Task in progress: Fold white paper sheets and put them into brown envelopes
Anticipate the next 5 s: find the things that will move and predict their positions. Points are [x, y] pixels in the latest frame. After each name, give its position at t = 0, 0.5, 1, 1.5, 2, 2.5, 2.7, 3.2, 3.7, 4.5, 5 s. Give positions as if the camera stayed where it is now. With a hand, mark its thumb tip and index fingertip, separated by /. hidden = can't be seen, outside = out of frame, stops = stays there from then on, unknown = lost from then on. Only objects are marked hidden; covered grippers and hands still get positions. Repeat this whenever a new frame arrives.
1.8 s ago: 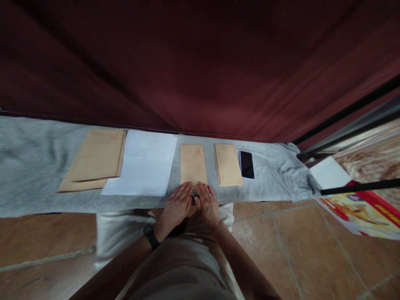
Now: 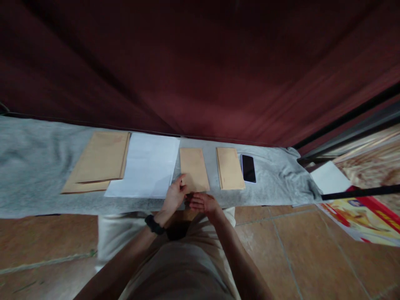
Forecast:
left hand: [187, 187]/[188, 176] [186, 185]/[188, 173] [198, 166]/[200, 158] [203, 165]/[206, 156] [205, 178]/[208, 168] [204, 195]/[209, 184] [203, 202]/[208, 188] [203, 188]/[207, 177] [206, 168]/[205, 157] [203, 183]/[208, 173] [201, 204]/[205, 187]
right hand: [198, 190]/[193, 196] [205, 197]/[199, 190] stops

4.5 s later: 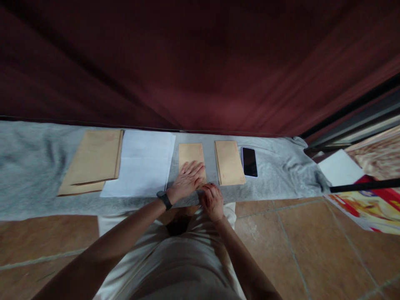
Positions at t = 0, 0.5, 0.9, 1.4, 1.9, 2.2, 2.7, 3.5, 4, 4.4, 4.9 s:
left hand: [201, 179]/[206, 169] [199, 201]/[202, 184] [192, 204]/[196, 190] [193, 210]/[193, 190] [187, 210]/[187, 191] [185, 210]/[185, 190] [190, 208]/[188, 190] [195, 208]/[196, 191] [196, 208]/[198, 191] [196, 208]/[197, 192] [193, 205]/[193, 189]
right hand: [205, 196]/[199, 189] [205, 195]/[200, 188] [193, 195]/[188, 184] [191, 199]/[192, 184] [201, 199]/[203, 184] [197, 199]/[197, 184] [201, 198]/[198, 186] [191, 174]/[191, 163] [189, 155]/[192, 147] [189, 170]/[189, 160] [194, 190]/[192, 179]

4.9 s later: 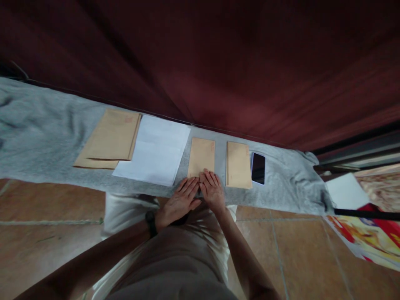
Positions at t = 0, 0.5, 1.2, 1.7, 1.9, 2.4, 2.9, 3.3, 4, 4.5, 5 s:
small brown envelope: [202, 159] [202, 159] [204, 160] [208, 163] [207, 165] [201, 172] [200, 172] [217, 161] [242, 165] stops
left hand: [199, 199]/[200, 184] [190, 180]/[189, 171] [199, 178]/[194, 177] [206, 185]/[204, 183] [202, 181]/[200, 181] [189, 166]/[186, 163] [183, 159]/[179, 160] [198, 167]/[196, 167] [201, 176]/[199, 175] [200, 177]/[198, 176] [198, 178]/[198, 178]
right hand: [201, 185]/[200, 174] [204, 192]/[202, 179] [209, 190]/[210, 177] [213, 183]/[209, 186] [213, 185]/[211, 192] [214, 192]/[212, 198] [214, 193]/[212, 197] [225, 187]/[225, 193] [244, 181]/[243, 189] [240, 181]/[236, 186] [240, 181]/[236, 187]

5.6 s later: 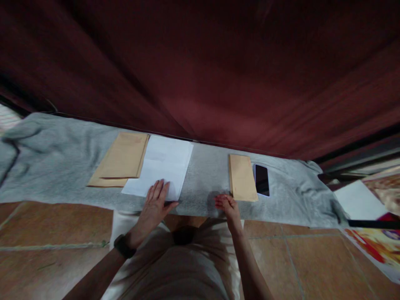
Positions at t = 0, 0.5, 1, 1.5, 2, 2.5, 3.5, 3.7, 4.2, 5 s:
white paper sheet: [161, 167] [161, 167] [161, 166] [164, 169] [201, 184] [204, 181] [203, 176] stops
left hand: [176, 202]/[169, 183] [177, 201]/[170, 184] [176, 183]/[182, 173] [179, 174]/[185, 170] [175, 176]/[181, 171] [185, 188]/[189, 181] [189, 190]/[194, 184] [193, 190]/[198, 183] [203, 182]/[205, 170] [202, 163]/[201, 154]
right hand: [222, 195]/[219, 199] [186, 180]/[183, 184] [183, 171]/[182, 177] [186, 173]/[185, 176] [227, 188]/[226, 192] [222, 187]/[222, 190] [223, 185]/[223, 175] [215, 189]/[217, 176] [208, 190]/[210, 180] [210, 191]/[210, 180]

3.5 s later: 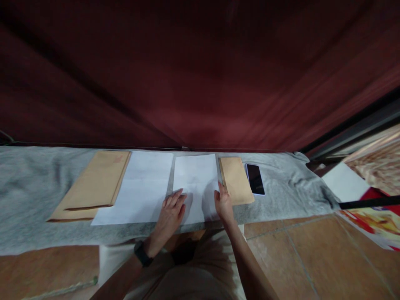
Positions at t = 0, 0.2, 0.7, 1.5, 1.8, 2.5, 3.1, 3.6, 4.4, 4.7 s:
white paper sheet: [196, 187] [196, 186] [196, 186] [196, 186] [196, 186] [196, 186] [196, 186] [196, 186] [194, 201] [196, 195]
left hand: [183, 205]/[187, 197] [186, 205]/[191, 195] [196, 193]/[197, 180] [193, 173]/[191, 163] [198, 203]/[200, 191] [197, 210]/[199, 196] [196, 220]/[197, 203] [182, 222]/[188, 206] [168, 234]/[181, 225] [173, 214]/[176, 211]
right hand: [217, 192]/[217, 181] [210, 198]/[210, 184] [203, 201]/[203, 190] [205, 202]/[203, 189] [203, 198]/[202, 187] [198, 169]/[200, 160] [203, 203]/[206, 189] [206, 213]/[210, 198] [219, 229]/[209, 223] [217, 213]/[213, 214]

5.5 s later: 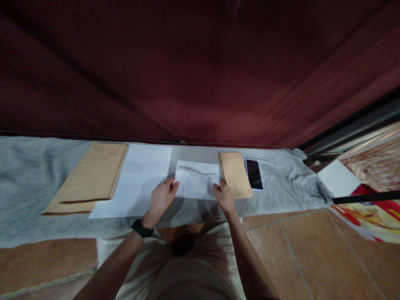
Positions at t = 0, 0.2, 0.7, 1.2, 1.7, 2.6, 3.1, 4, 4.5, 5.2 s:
left hand: [177, 183]/[175, 188] [177, 182]/[174, 187] [178, 177]/[175, 179] [179, 173]/[175, 175] [179, 172]/[175, 174] [175, 184]/[171, 176] [175, 187]/[174, 179] [195, 183]/[195, 173] [193, 181]/[192, 170] [185, 184]/[188, 171]
right hand: [215, 185]/[215, 186] [215, 184]/[216, 182] [214, 178]/[219, 175] [214, 174]/[220, 165] [205, 180]/[206, 170] [202, 182]/[203, 173] [198, 185]/[200, 175] [197, 185]/[199, 173] [197, 183]/[198, 173] [187, 177]/[189, 169]

